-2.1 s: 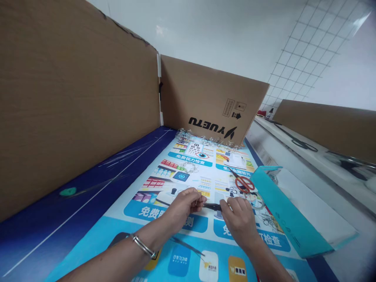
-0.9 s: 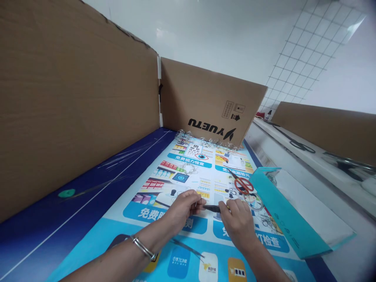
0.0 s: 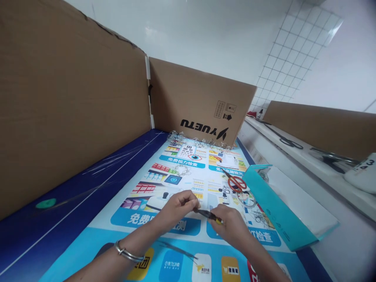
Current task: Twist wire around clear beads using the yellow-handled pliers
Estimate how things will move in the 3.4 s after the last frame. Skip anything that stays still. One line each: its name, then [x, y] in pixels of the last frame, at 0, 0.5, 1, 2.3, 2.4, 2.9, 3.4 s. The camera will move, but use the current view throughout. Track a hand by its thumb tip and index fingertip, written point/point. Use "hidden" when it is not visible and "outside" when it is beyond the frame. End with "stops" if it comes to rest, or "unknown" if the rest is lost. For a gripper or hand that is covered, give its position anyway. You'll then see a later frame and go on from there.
yellow-handled pliers: [211, 216] [209, 218] [209, 215] [202, 212] [202, 211] [202, 212] [205, 219]
wire strand with clear beads: [194, 210] [192, 214] [180, 210] [181, 222] [181, 221] [182, 221] [197, 211]
left hand: [197, 201]/[196, 208] [199, 204]/[196, 208] [191, 189]/[190, 195] [193, 198]/[191, 201] [193, 198]/[191, 201] [193, 199]/[191, 201] [196, 204]/[195, 209]
right hand: [212, 219]/[215, 222] [211, 223]/[213, 223] [209, 218]/[210, 215] [210, 212]/[207, 205] [211, 212]/[206, 206] [210, 212]/[207, 207] [207, 220]/[209, 220]

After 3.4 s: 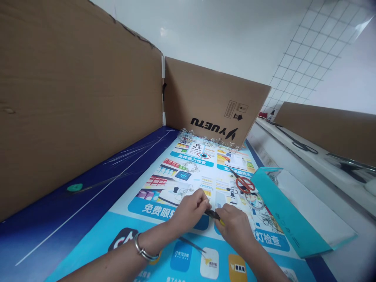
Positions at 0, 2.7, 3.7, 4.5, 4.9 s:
yellow-handled pliers: [215, 215] hidden outside [201, 169] [200, 172]
wire strand with clear beads: [207, 207] hidden hidden [192, 178] [185, 186]

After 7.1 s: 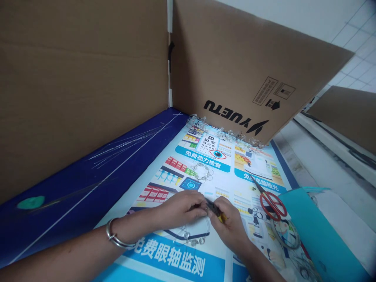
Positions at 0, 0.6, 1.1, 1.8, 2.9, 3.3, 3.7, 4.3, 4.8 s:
yellow-handled pliers: [216, 211] [216, 218] [214, 216] [212, 216] [214, 217] [217, 218] [216, 212] [220, 220] [216, 217]
wire strand with clear beads: [194, 232] [192, 228] [193, 228] [192, 229] [197, 231] [200, 224] [202, 224] [195, 228] [197, 233]
left hand: [206, 210]/[207, 213] [200, 201]/[197, 207] [201, 201]/[198, 207] [202, 204]/[200, 211] [196, 208]/[199, 215] [200, 200]/[200, 206] [201, 203]/[200, 210] [201, 203]/[201, 209] [200, 207]/[203, 214]
right hand: [212, 212]/[213, 215] [219, 220]/[215, 217] [221, 219]/[218, 219] [221, 219]/[218, 220] [222, 221]/[218, 221] [223, 220]/[220, 220] [225, 215]/[224, 216] [224, 224]/[223, 222] [224, 220]/[221, 220]

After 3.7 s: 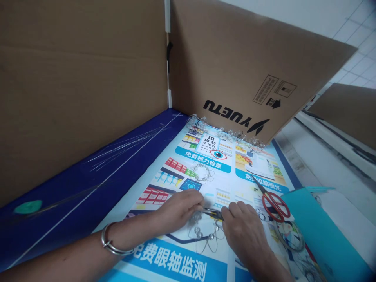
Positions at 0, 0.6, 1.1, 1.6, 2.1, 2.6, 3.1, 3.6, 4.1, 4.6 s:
yellow-handled pliers: [217, 215] [221, 222] [217, 220] [216, 220] [216, 222] [216, 224] [220, 220] [217, 221] stops
wire strand with clear beads: [202, 227] [195, 232] [198, 237] [197, 238] [197, 239] [190, 240] [191, 232] [192, 235] stops
left hand: [201, 205]/[201, 212] [201, 205]/[201, 212] [200, 210]/[203, 217] [198, 210]/[202, 220] [199, 213]/[203, 223] [201, 217]/[202, 227] [203, 203]/[201, 211] [204, 209]/[203, 214] [204, 211]/[201, 217] [204, 212]/[202, 217]
right hand: [227, 217]/[225, 219] [225, 227]/[224, 224] [225, 223]/[222, 222] [225, 223]/[222, 224] [224, 225]/[222, 227] [224, 227]/[222, 229] [224, 225]/[223, 222] [222, 226]/[221, 224] [222, 227]/[219, 224] [223, 227]/[221, 227]

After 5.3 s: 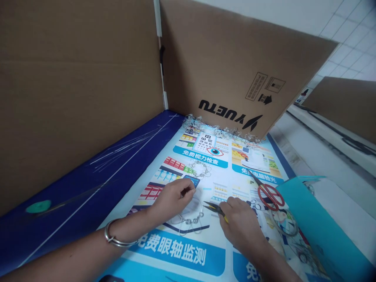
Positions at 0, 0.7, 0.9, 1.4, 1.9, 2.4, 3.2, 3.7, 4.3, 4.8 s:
yellow-handled pliers: [219, 210] [217, 218] [219, 247] [205, 267] [207, 239] [211, 236] [211, 241] [216, 235] [217, 244] [218, 247]
wire strand with clear beads: [192, 213] [184, 245] [181, 255] [176, 253] [179, 246] [181, 247] [183, 262] [183, 262] [188, 278] [187, 277]
left hand: [192, 190]/[192, 196] [178, 220]/[177, 225] [176, 228]/[175, 232] [173, 229]/[170, 233] [171, 230]/[172, 230] [173, 231]/[172, 235] [176, 238]/[176, 244] [178, 235]/[177, 240] [185, 248]/[181, 255] [181, 242]/[179, 247]
right hand: [223, 213]/[222, 212] [222, 223]/[223, 218] [218, 259]/[223, 256] [204, 279]/[208, 275] [208, 247]/[209, 244] [214, 245]/[216, 241] [206, 246]/[207, 250] [209, 245]/[208, 238] [209, 254]/[208, 254] [209, 258]/[207, 251]

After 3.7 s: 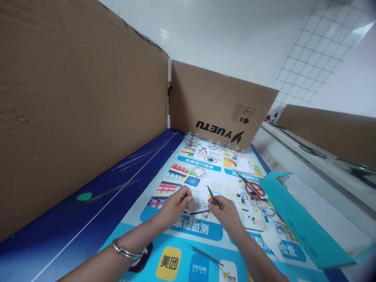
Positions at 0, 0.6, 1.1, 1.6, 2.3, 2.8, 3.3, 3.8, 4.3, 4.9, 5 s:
yellow-handled pliers: [214, 200] [215, 202] [216, 200] [216, 202] [220, 202] [218, 202] [215, 204] [217, 202] [218, 202] [210, 211] [209, 211]
right hand: [210, 204]/[209, 203] [211, 206]/[210, 208] [211, 204]/[209, 205] [210, 206]/[209, 207] [215, 201]/[212, 205] [211, 204]/[212, 206] [209, 206]/[208, 208] [211, 205]/[211, 207] [212, 204]/[212, 205] [205, 214]/[203, 216] [203, 215]/[203, 217]

